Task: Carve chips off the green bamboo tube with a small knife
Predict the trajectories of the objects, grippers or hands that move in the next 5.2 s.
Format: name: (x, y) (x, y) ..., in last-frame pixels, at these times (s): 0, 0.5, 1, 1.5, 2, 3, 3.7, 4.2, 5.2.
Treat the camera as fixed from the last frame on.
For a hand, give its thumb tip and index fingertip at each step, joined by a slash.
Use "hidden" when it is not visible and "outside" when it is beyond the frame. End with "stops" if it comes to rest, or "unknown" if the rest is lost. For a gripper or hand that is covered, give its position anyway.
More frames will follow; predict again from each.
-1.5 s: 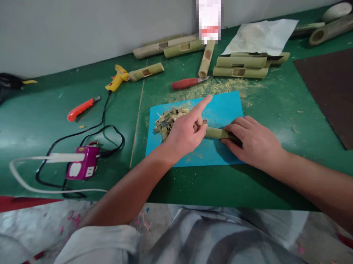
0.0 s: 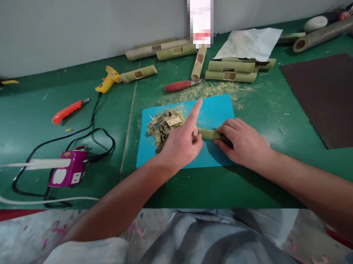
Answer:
green bamboo tube with rectangular slot: (214, 135) (215, 136) (214, 134) (215, 136) (214, 135) (214, 137) (218, 139) (224, 142) (217, 139)
small dark carving knife: hidden hidden hidden hidden hidden (194, 124) (190, 123) (187, 121) (191, 126)
left hand: (198, 134)/(203, 100) (197, 134)/(201, 98) (197, 132)/(197, 98) (197, 130)/(198, 98) (198, 130)/(202, 97) (196, 124)/(201, 97) (192, 127)/(195, 120) (189, 124)/(194, 115) (195, 128)/(198, 122)
right hand: (216, 140)/(218, 138) (216, 140)/(218, 138) (217, 140)/(218, 137) (216, 140)/(217, 137) (217, 140)/(218, 137) (217, 142)/(217, 139) (217, 144)/(218, 138) (233, 146)/(238, 141) (223, 147)/(221, 140)

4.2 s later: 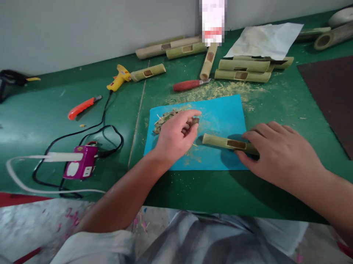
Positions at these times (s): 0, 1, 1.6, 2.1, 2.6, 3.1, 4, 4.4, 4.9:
green bamboo tube with rectangular slot: (232, 144) (223, 141) (224, 143) (224, 140) stops
small dark carving knife: (194, 122) (197, 127) (197, 131) (198, 128) (197, 125) (200, 130) hidden hidden hidden
left hand: (195, 125)/(201, 115) (201, 129)/(205, 123) (202, 130)/(207, 121) (204, 125)/(208, 120) (203, 123)/(207, 116) (207, 127)/(211, 122) (211, 132)/(215, 127) stops
right hand: (241, 149)/(246, 144) (230, 149)/(228, 142) (232, 154)/(228, 144) (230, 150)/(230, 136) (229, 149)/(233, 147) (228, 150)/(234, 150) (228, 150)/(235, 151) (229, 150)/(234, 152) (229, 150)/(232, 146)

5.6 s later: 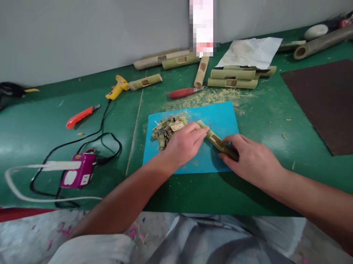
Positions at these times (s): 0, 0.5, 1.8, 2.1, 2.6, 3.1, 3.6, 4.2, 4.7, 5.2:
small dark carving knife: hidden hidden hidden hidden hidden hidden (197, 136) (203, 140) hidden hidden
left hand: (206, 133)/(210, 129) (206, 135)/(210, 129) (209, 140)/(214, 132) (209, 140)/(213, 132) (210, 139)/(214, 131) (211, 140)/(215, 132) (203, 133)/(208, 127) (209, 135)/(213, 130) (207, 133)/(209, 131) (206, 135)/(208, 131)
right hand: (224, 153)/(226, 147) (223, 153)/(227, 148) (227, 151)/(224, 156) (225, 150)/(225, 156) (223, 151)/(226, 156) (224, 150)/(226, 153) (224, 150)/(230, 152) (224, 148)/(231, 151) (223, 149)/(229, 153) (223, 150)/(229, 153)

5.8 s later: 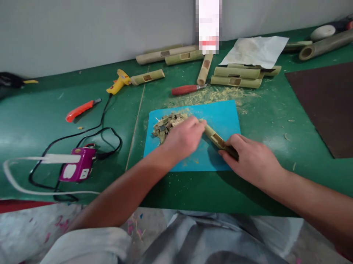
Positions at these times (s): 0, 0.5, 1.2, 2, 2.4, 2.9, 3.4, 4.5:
left hand: (207, 131)/(206, 130) (200, 126)/(202, 122) (208, 133)/(207, 136) (206, 132)/(207, 132) (207, 131)/(207, 131) (204, 132)/(203, 135) (207, 137)/(206, 138) (196, 128)/(200, 123)
right hand: (223, 151)/(229, 152) (223, 151)/(230, 153) (223, 150)/(225, 154) (224, 150)/(228, 153) (223, 150)/(228, 153) (224, 153)/(224, 159) (223, 153)/(223, 159) (224, 154)/(219, 142)

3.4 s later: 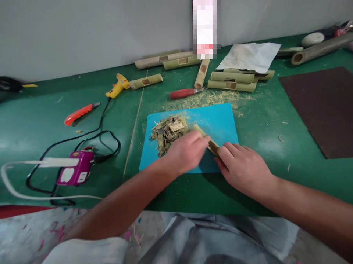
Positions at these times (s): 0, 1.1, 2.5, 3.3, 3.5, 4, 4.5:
left hand: (204, 139)/(204, 139) (194, 130)/(198, 125) (201, 132)/(201, 129) (202, 131)/(202, 131) (203, 131)/(202, 131) (200, 129)/(201, 127) (202, 131)/(204, 128)
right hand: (220, 154)/(221, 160) (221, 155)/(217, 143) (220, 154)/(225, 153) stops

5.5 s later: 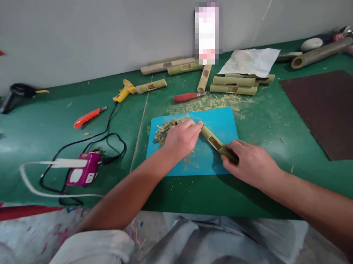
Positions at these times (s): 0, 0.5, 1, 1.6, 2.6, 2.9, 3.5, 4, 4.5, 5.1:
right hand: (224, 156)/(229, 157) (225, 156)/(228, 157) (225, 156)/(226, 154) (226, 156)/(225, 153) (226, 154)/(223, 149) (226, 154)/(222, 147) (226, 154)/(222, 148) (226, 154)/(222, 147) (227, 153)/(220, 142) (224, 154)/(221, 144)

